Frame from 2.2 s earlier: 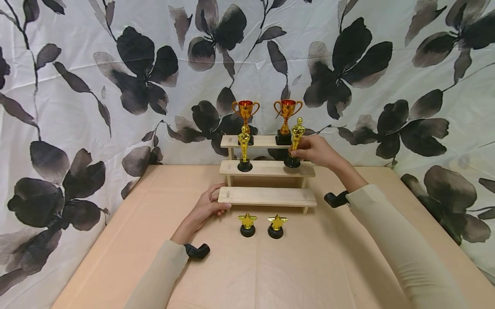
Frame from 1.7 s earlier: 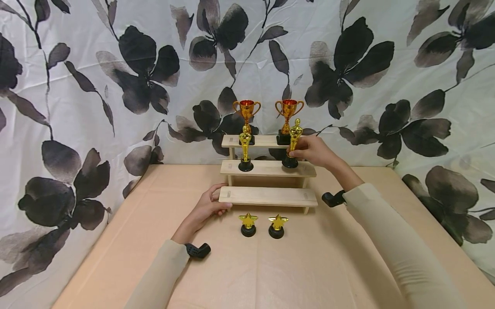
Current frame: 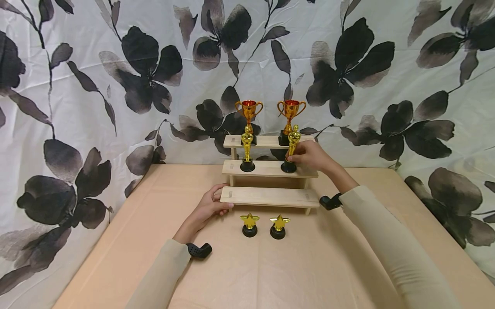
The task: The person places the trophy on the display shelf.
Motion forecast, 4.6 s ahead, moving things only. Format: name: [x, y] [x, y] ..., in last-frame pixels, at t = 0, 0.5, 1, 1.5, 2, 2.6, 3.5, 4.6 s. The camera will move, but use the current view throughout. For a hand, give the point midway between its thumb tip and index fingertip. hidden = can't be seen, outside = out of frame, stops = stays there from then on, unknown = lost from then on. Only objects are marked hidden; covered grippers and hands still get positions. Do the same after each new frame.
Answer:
right hand: [294, 157] [293, 158] [293, 157] [293, 157] [293, 158] [294, 158] [317, 166] [295, 199]

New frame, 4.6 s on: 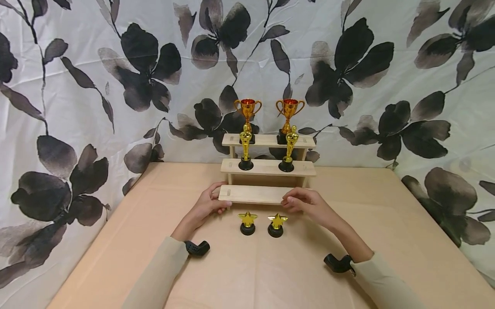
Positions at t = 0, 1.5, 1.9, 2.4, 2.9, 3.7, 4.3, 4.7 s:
right hand: [291, 200] [281, 224] [281, 227] [281, 227] [281, 227] [282, 227] [284, 224] [284, 222]

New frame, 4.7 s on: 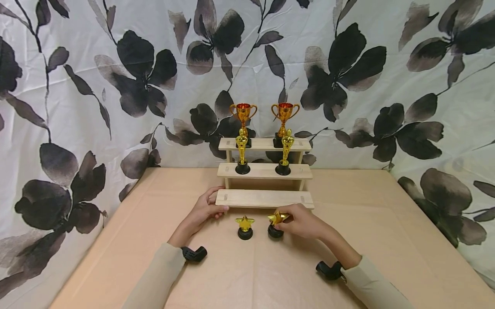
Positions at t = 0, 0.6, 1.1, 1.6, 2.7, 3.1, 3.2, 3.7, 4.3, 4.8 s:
gold star trophy: [276, 224] [276, 222] [277, 219] [277, 212] [284, 193] stops
right hand: [281, 226] [281, 224] [281, 221] [282, 214] [289, 195] stops

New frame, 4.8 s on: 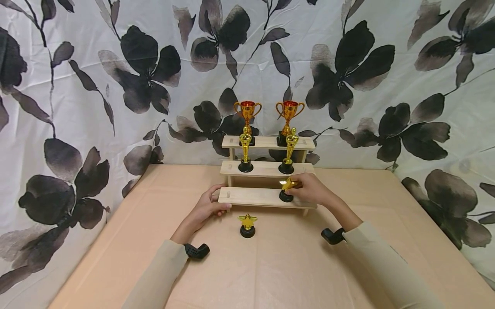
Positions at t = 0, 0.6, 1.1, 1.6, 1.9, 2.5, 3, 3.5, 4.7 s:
right hand: [292, 191] [293, 191] [299, 191] [303, 200] [293, 210] [268, 218] [254, 221] [252, 222] [252, 225]

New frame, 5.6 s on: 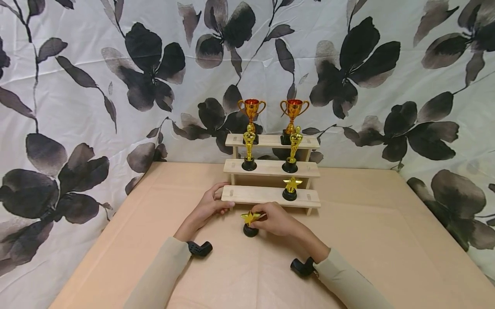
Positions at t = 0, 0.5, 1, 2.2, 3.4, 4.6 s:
gold star trophy: [250, 223] [250, 221] [248, 206] [247, 187] stops
right hand: [255, 223] [256, 221] [254, 207] [251, 187] [255, 187] unknown

